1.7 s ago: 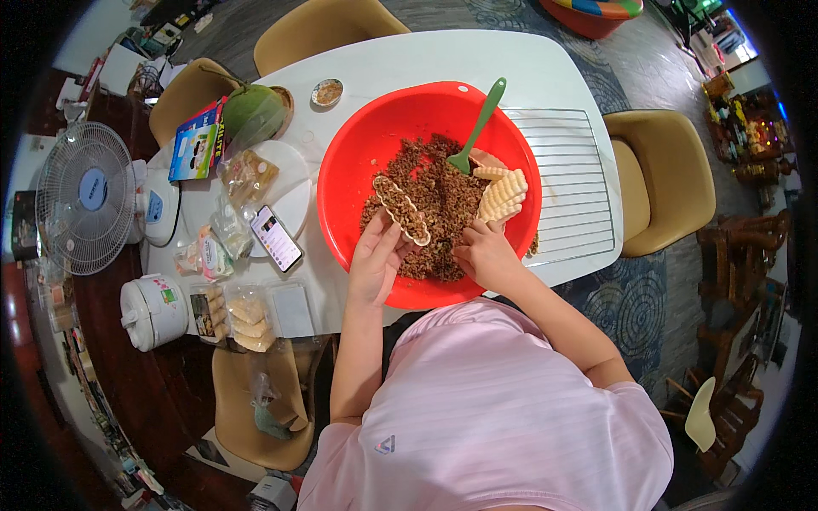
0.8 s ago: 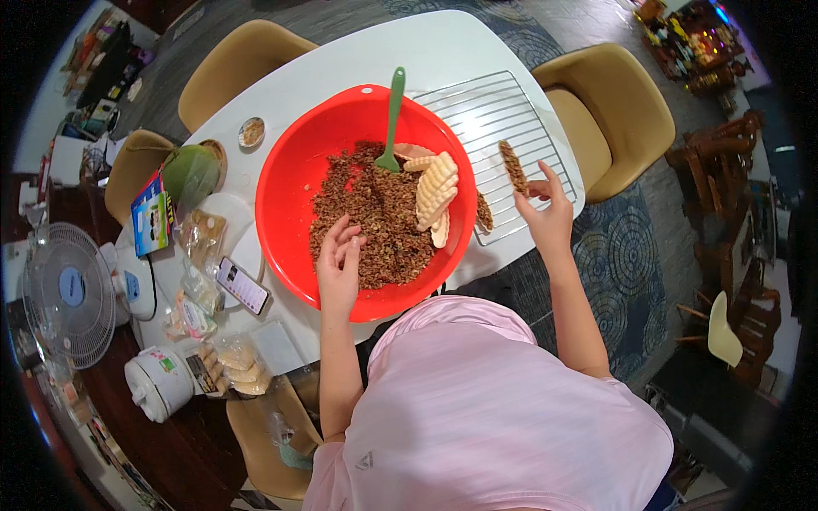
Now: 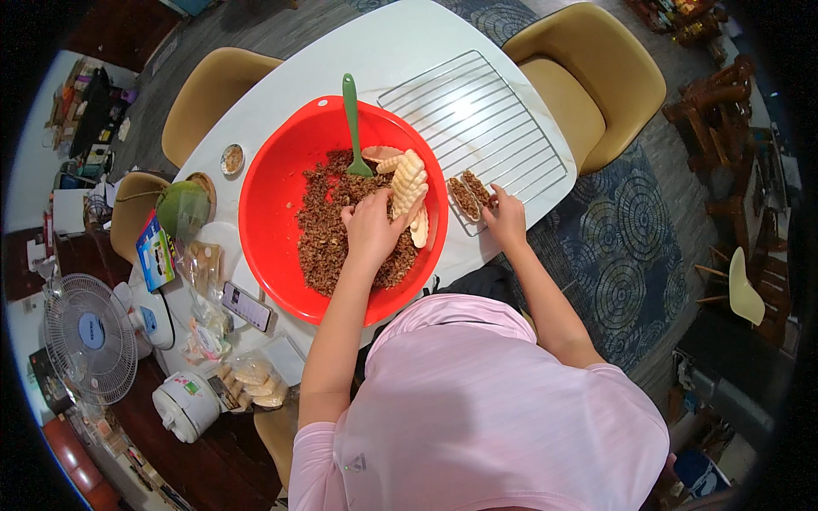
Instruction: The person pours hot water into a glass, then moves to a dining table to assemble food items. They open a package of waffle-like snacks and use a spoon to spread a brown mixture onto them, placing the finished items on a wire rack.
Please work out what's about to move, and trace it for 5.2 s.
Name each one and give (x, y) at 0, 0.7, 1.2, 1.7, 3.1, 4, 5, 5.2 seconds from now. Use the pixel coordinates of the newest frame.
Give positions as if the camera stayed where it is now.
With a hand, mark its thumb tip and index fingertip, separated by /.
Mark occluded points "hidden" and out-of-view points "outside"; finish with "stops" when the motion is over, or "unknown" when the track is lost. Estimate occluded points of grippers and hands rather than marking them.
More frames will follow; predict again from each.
boat-shaped wafer shell: hidden (399, 176) (403, 194) (275, 255) (292, 272) (316, 252) (294, 269) (300, 259)
metal spoon: hidden hidden hidden hidden (343, 218) (306, 251) (345, 213) (333, 203)
left hand: (402, 216)/(389, 195) (413, 208)/(394, 198) (400, 201)/(395, 191) (270, 255)/(282, 234) (283, 277)/(292, 259) (302, 258)/(309, 246) (286, 279)/(292, 263) (293, 271)/(300, 256)
right hand: (486, 208)/(493, 186) (488, 183)/(489, 167) (426, 218)/(425, 209) (391, 262)/(390, 250) (347, 193)/(346, 202) (343, 261)/(322, 252) (353, 191)/(351, 199) (345, 185)/(340, 192)

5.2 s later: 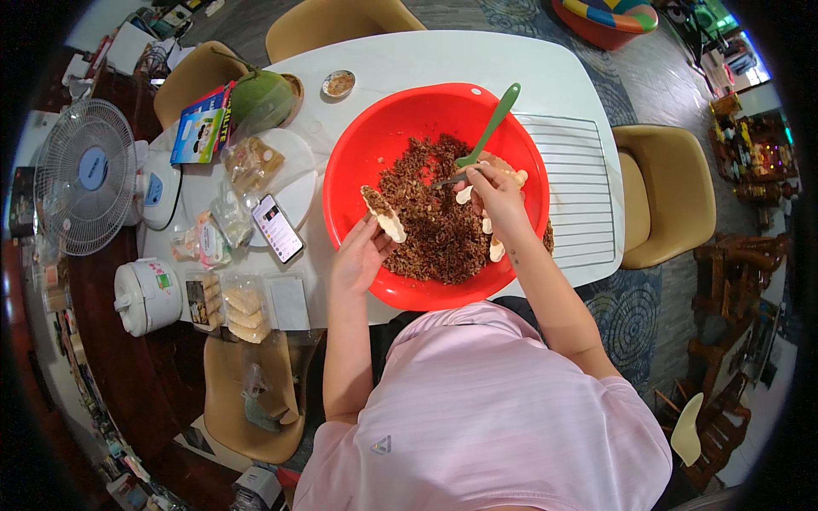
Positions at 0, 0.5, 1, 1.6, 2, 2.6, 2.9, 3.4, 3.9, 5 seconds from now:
boat-shaped wafer shell: (382, 213) (399, 199) (395, 194) (399, 199) (400, 197) (413, 204) (410, 201) (401, 209) (388, 213) (411, 208)
metal spoon: (447, 181) (421, 211) (434, 216) (433, 194) (452, 198) (454, 197) (452, 217) (455, 196) (454, 206) (448, 179)
left hand: (369, 220)/(382, 210) (382, 205)/(394, 200) (376, 198)/(384, 198) (381, 206)/(395, 196) (382, 206)/(396, 193) (395, 213)/(409, 196) (394, 213)/(405, 194) (386, 219)/(397, 199) (377, 221)/(384, 203) (395, 217)/(406, 198)
right hand: (469, 172)/(458, 175) (458, 240)/(447, 225) (476, 250)/(466, 238) (494, 190)/(479, 187) (509, 191)/(495, 189) (498, 188)/(487, 188) (503, 190)/(490, 194) (492, 181)/(482, 182) (482, 188)/(473, 195) (508, 176)/(494, 176)

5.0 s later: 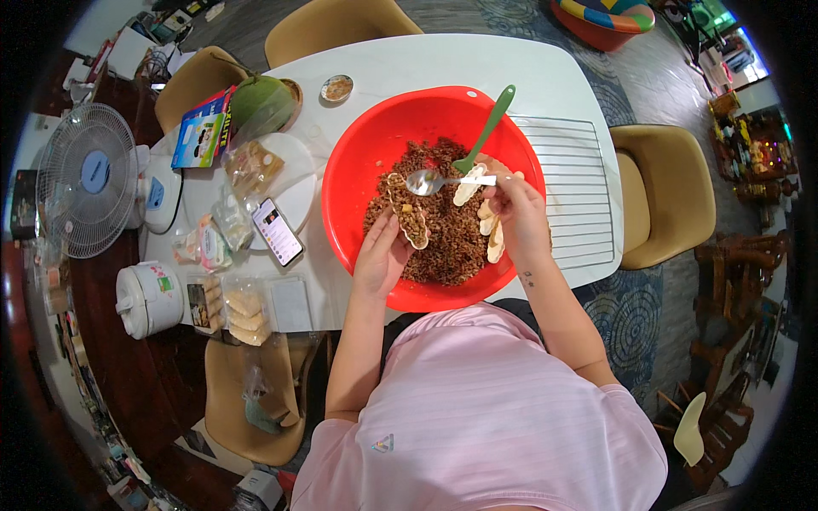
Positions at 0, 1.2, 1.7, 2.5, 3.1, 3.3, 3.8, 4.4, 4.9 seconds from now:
boat-shaped wafer shell: (408, 211) (421, 209) (575, 219) (551, 236) (558, 236) stops
boat-shaped wafer shell: (469, 185) (469, 185) (469, 185) (467, 184) (401, 181) (384, 196) (358, 224) (352, 222) (394, 216)
metal spoon: (444, 181) hidden hidden hidden hidden hidden hidden (433, 209) (435, 188)
left hand: (392, 219)/(403, 200) (420, 223)/(420, 199) (463, 193)/(453, 178) (461, 188)/(450, 189) (401, 176)/(411, 178) (381, 195)/(393, 193) (343, 222)/(364, 215) (352, 234)/(357, 216) (386, 224)/(389, 210)
right hand: (504, 177)/(490, 178) (447, 241)/(455, 195) (575, 243)/(597, 224) (553, 257)/(569, 239) (467, 265)/(471, 246) (455, 263)/(458, 258) (451, 170)/(454, 170) (443, 193)/(438, 203) (461, 187)/(453, 184)

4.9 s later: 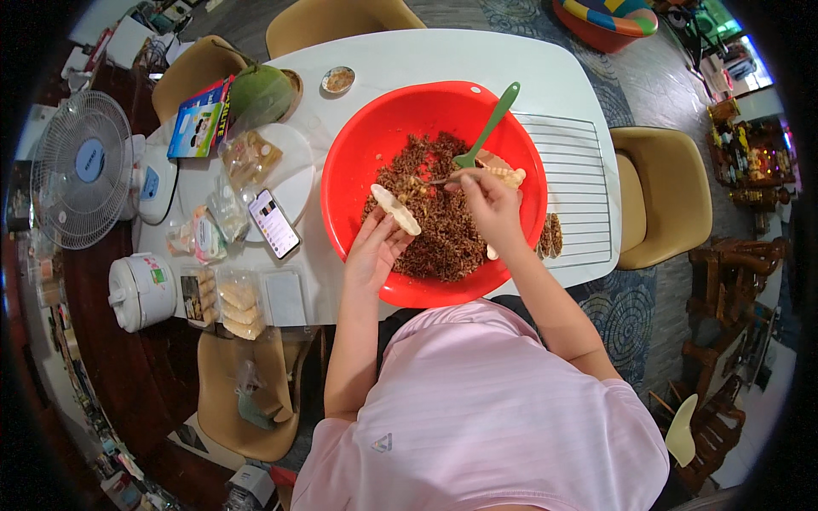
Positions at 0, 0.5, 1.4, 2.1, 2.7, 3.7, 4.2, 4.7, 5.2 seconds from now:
boat-shaped wafer shell: (395, 210) (402, 211) (365, 214) (397, 200) (389, 194) (406, 197) (410, 196) (404, 193) (413, 200)
metal spoon: (437, 183) (412, 206) (439, 204) (427, 200) (435, 214) (427, 184) (440, 179) (449, 208) (448, 170)
left hand: (387, 218)/(390, 203) (388, 216)/(397, 208) (357, 221)/(363, 207) (384, 205)/(397, 201) (377, 199)/(388, 196) (395, 209)/(403, 194) (392, 209)/(404, 189) (388, 208)/(400, 189) (396, 214)/(407, 191)
right hand: (464, 182)/(456, 178) (439, 235)/(430, 220) (447, 195)/(443, 203) (455, 215)/(447, 201) (472, 242)/(464, 226) (474, 170)/(461, 170) (488, 169)/(478, 170) (497, 186)/(484, 187) (493, 159)/(481, 160)

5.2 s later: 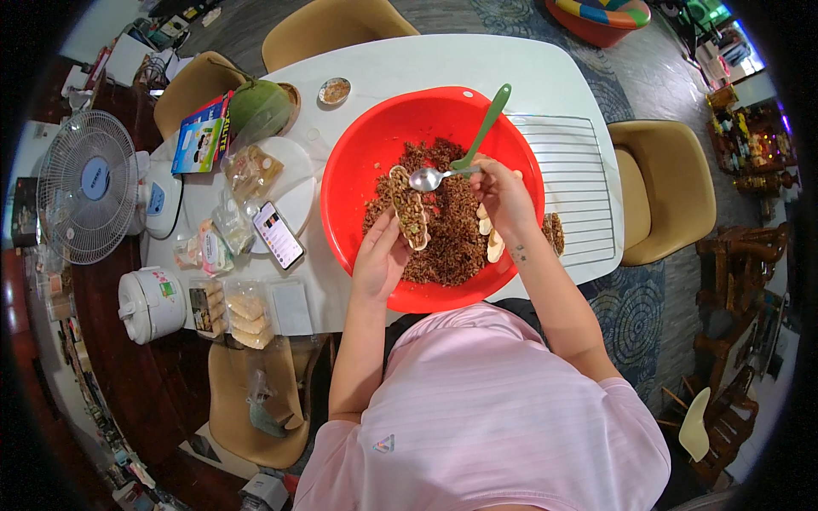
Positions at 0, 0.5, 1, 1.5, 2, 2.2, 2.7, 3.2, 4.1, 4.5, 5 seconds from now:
boat-shaped wafer shell: (409, 207) (407, 207) (405, 204) (404, 206) (407, 202) (407, 203) (402, 204) (425, 207) (473, 195) (580, 227) (569, 232)
metal spoon: (444, 175) (444, 193) (457, 201) (458, 198) (446, 213) (458, 196) hidden hidden hidden hidden hidden
left hand: (393, 221)/(403, 198) (393, 222)/(403, 199) (394, 219)/(400, 199) (391, 221)/(399, 200) (397, 219)/(398, 198) (396, 218)/(398, 197) (392, 217)/(395, 195) (421, 222)/(411, 198) (426, 220)/(427, 199) (398, 216)/(399, 203) (434, 215)/(437, 204)
right hand: (487, 162)/(476, 164) (493, 170)/(483, 177) (499, 182)/(486, 188) (499, 181)/(487, 183) (496, 190)/(482, 193) (509, 180)/(495, 183) (472, 238)/(468, 232) (445, 239)/(453, 199) (491, 232)/(507, 198) (577, 245)/(591, 230) (567, 251)/(580, 235)

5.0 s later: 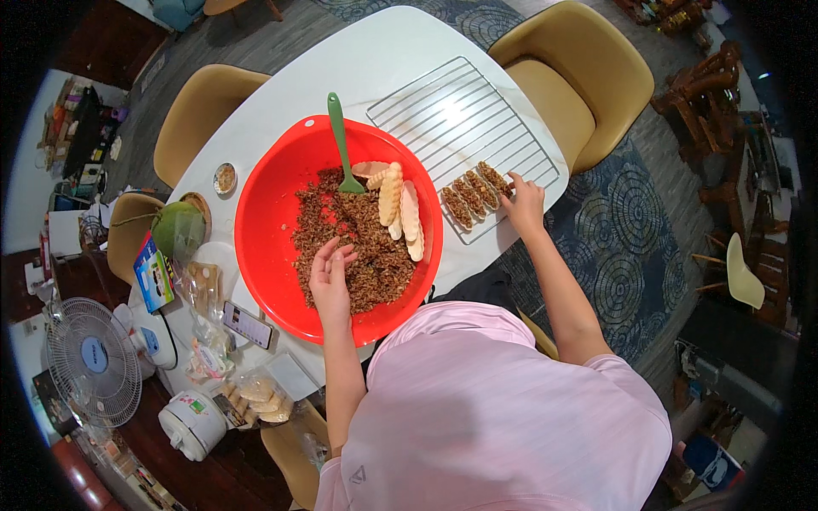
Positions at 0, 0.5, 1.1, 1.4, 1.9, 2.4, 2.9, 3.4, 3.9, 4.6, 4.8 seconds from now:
boat-shaped wafer shell: hidden (386, 197) (317, 233) (287, 277) (280, 302) (284, 299) (290, 293) (293, 297) (286, 303) (292, 294) (308, 271)
boat-shaped wafer shell: hidden hidden (336, 227) (336, 227) (331, 234) (334, 220) (421, 208) (406, 213) hidden hidden hidden
left hand: (337, 253)/(338, 240) (394, 211)/(376, 195) (322, 235)/(320, 226) (287, 277)/(287, 271) (270, 307)/(277, 292) (278, 306)/(282, 290) (288, 301)/(291, 285) (290, 306)/(291, 290) (276, 313)/(287, 297) (288, 304)/(290, 289) (302, 283)/(304, 269)
right hand: (506, 198)/(510, 175) (510, 190)/(515, 169) (390, 278)/(382, 260) (388, 280)/(391, 274) (339, 239)/(347, 237) (336, 229)/(351, 224) (400, 197)/(404, 184) (346, 263)/(345, 258) (334, 220)/(339, 224) (342, 202)/(341, 208) (339, 212)/(332, 211)

